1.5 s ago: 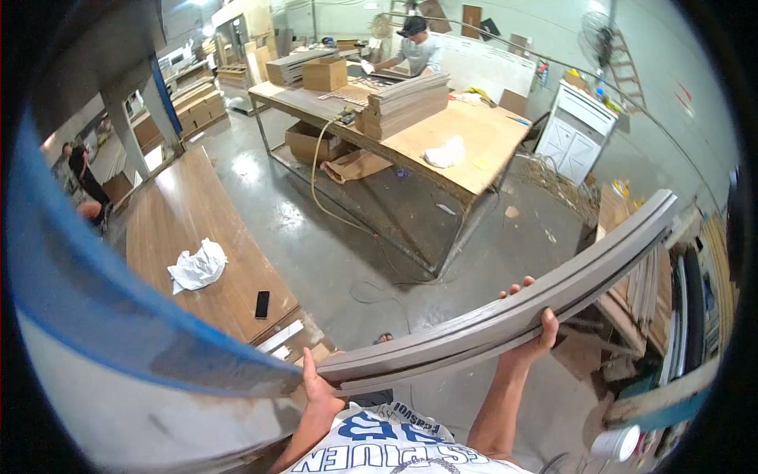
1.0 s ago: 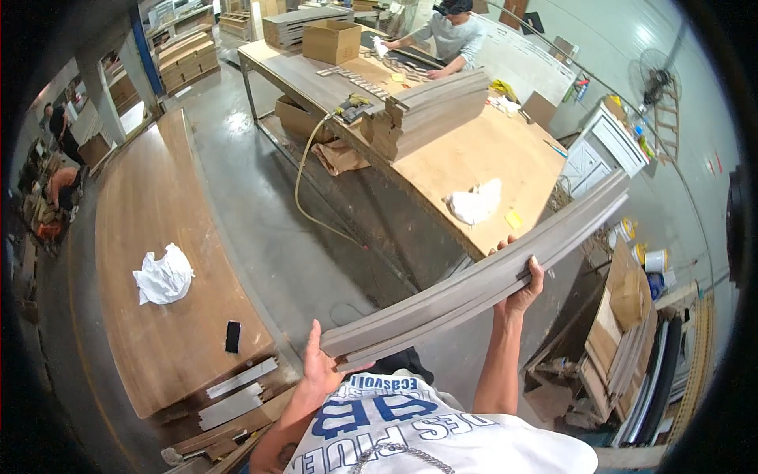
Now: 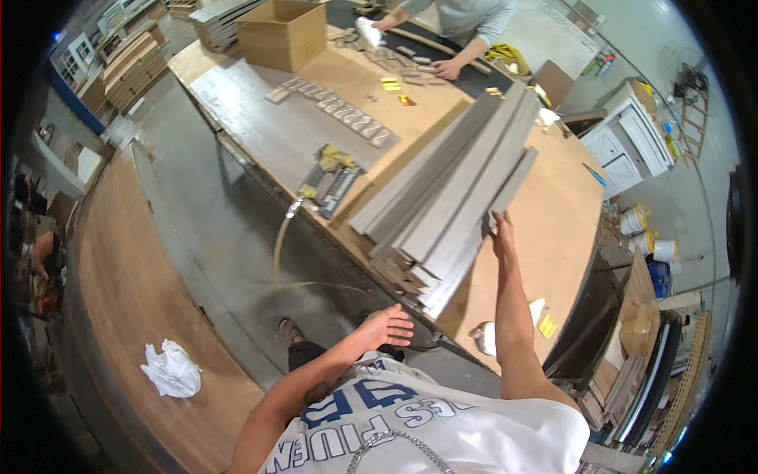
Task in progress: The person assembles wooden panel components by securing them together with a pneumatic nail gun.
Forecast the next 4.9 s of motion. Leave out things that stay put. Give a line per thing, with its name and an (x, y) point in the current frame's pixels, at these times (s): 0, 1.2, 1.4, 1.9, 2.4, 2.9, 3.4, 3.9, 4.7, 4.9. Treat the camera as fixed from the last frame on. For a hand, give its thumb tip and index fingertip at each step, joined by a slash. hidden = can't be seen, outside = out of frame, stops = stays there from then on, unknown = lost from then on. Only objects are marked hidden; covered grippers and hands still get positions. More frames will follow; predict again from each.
long tan and gray strip: hidden (502, 244) (305, 95) (246, 113) (262, 121) (270, 135) (271, 127) (280, 129) (280, 126) (273, 125)
long tan and gray strip: hidden (533, 279) (306, 99) (239, 109) (255, 113) (266, 128) (264, 122) (264, 129) (271, 131) (264, 131)
yellow pneumatic nail gun: (332, 179) (332, 179) (332, 179) (332, 179) (349, 181) (365, 175) (366, 184) stops
left hand: (395, 302)/(405, 316) (247, 123)/(263, 126) (234, 80)/(275, 77) (245, 99)/(254, 107) (257, 132)/(271, 118) (274, 149)/(289, 138) (245, 114)/(260, 105) (238, 113)/(243, 96) (233, 93)/(236, 91) (226, 93)/(228, 92)
right hand: (497, 210)/(497, 210) (456, 291)/(485, 297) (265, 158)/(282, 168) (270, 157)/(285, 143) (334, 187)/(355, 179) (334, 172)/(357, 157) (325, 179)/(335, 162) (320, 203)/(346, 191) (343, 195)/(364, 196) (333, 187)/(353, 191)

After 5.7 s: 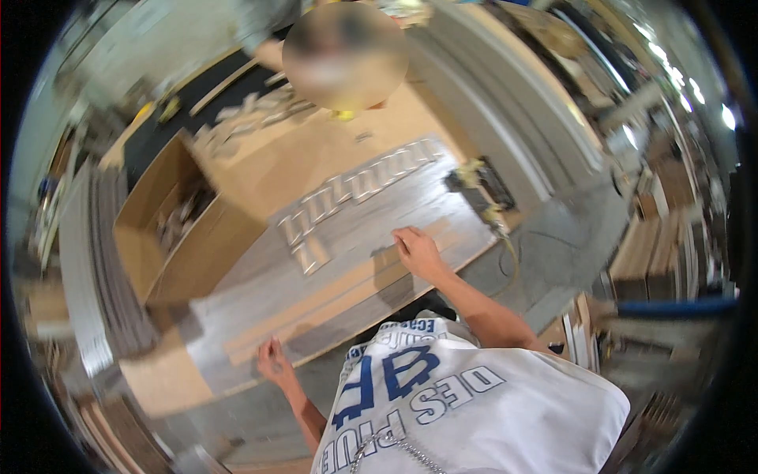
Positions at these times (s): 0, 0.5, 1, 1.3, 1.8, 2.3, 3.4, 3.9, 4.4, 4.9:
white plastic glue bag: hidden (591, 145) (577, 147) (577, 148) (636, 123) (530, 144) (342, 234) (339, 225) stops
left hand: (272, 339)/(272, 341) (325, 256)/(320, 249) (382, 268)/(371, 261) (408, 237)/(396, 228) (379, 254)/(371, 247) (355, 274)/(348, 267) (297, 307)/(283, 303) stops
right hand: (401, 241)/(398, 232) (600, 182)/(596, 183) (577, 152)/(577, 154) (579, 153)/(580, 155) (659, 147)/(654, 141) (567, 131)/(499, 97) (340, 233)/(339, 221) (333, 223)/(334, 212) stops

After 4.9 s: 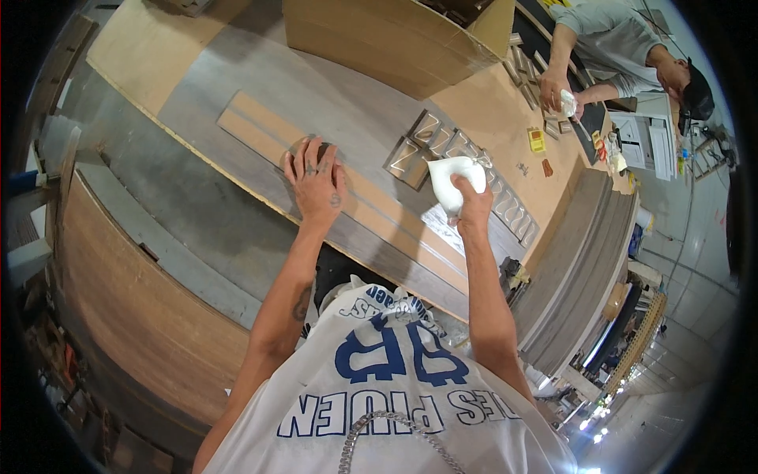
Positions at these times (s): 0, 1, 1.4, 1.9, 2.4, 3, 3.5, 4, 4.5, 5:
white plastic glue bag: (454, 181) (440, 192) (439, 197) (444, 201) (603, 349) (557, 387) (571, 347) stops
small gray wooden block: (416, 172) (416, 172) (416, 172) (416, 172) (416, 172) (416, 172) (416, 172) (416, 172) (422, 167) (436, 185)
left hand: (338, 167)/(333, 148) (338, 165)/(333, 148) (339, 165)/(333, 147) (335, 164)/(332, 147) (313, 152)/(298, 132) (389, 187)/(377, 158) (327, 218)/(320, 195) (371, 177)/(367, 151) (376, 169)/(378, 128) (366, 194)/(370, 162)
right hand: (456, 177)/(461, 168) (440, 188)/(446, 176) (440, 195)/(446, 183) (445, 197)/(449, 187) (591, 343)/(594, 308) (544, 385)/(544, 378) (537, 365)/(538, 362) (467, 242)/(477, 226) (405, 185)/(437, 163) (418, 196)/(454, 181)

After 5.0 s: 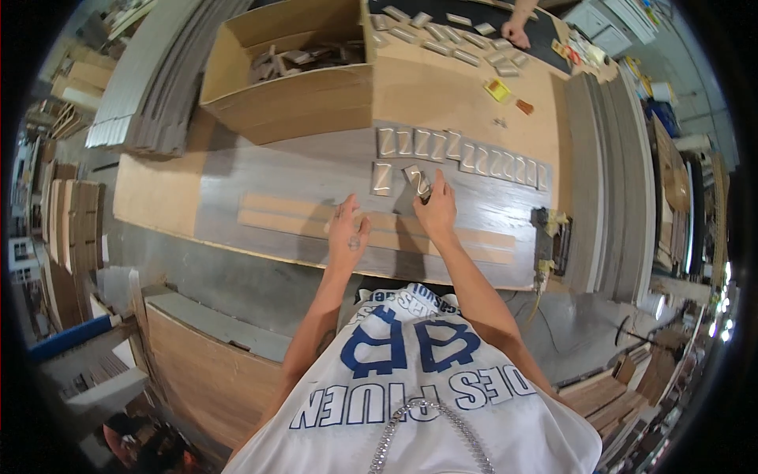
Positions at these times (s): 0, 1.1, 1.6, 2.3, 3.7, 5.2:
long tan and gray strip: (377, 238) (378, 248) (386, 243) (385, 243) (394, 242) (379, 241)
small gray wooden block: (419, 182) (502, 251) (509, 257) (511, 257) (510, 264) hidden
left hand: (366, 222)/(354, 196) (463, 274)/(462, 248) (465, 267)/(468, 244) (463, 265)/(470, 243) (478, 266)/(493, 234) (486, 269)/(497, 237)
right hand: (416, 199)/(438, 169) (500, 267)/(509, 240) (495, 269)/(507, 237) (496, 269)/(506, 236) (497, 269)/(510, 248) (530, 238)/(554, 217)

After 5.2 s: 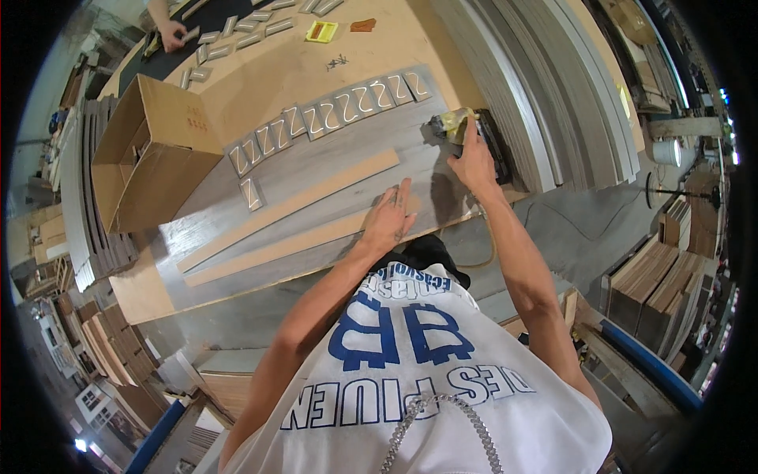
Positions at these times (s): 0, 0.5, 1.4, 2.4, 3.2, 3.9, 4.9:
yellow pneumatic nail gun: (471, 140) (461, 220) (448, 219) (447, 212) (462, 228) (432, 229) (427, 216)
left hand: (412, 217)/(405, 179) (412, 213)/(407, 176) (413, 216)/(411, 177) (416, 216)/(410, 177) (397, 224)/(389, 199) stops
right hand: (453, 158)/(472, 119) (451, 217)/(454, 218) (441, 222)/(449, 228) (439, 212)/(448, 220) (453, 232)/(461, 232) (423, 235)/(432, 239) (419, 222)/(426, 223)

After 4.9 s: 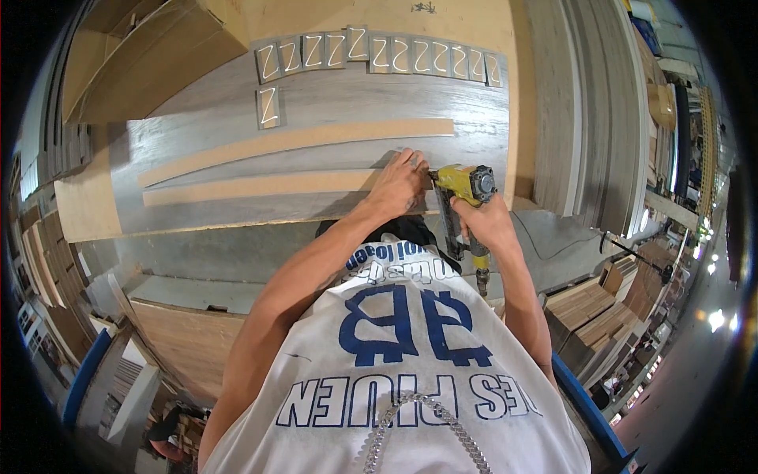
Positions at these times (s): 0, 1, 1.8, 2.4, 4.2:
long tan and gray strip: (296, 139) (296, 139) (296, 139) (296, 139) (275, 146)
long tan and gray strip: (303, 182) (303, 180) (258, 188) stops
yellow pneumatic nail gun: (463, 199) (499, 150) stops
small gray wooden block: hidden (461, 180) (393, 182) hidden hidden
small gray wooden block: (269, 108) (269, 108) (269, 108) (349, 113) (428, 143)
left hand: (420, 196)/(424, 166) (400, 199)/(401, 159) (371, 181)/(353, 135) (346, 107)/(321, 87) (374, 158)/(381, 128)
right hand: (455, 202)/(458, 205) (481, 178)/(496, 156) (405, 198)/(396, 170) (378, 155)/(378, 133) (422, 155)/(423, 131)

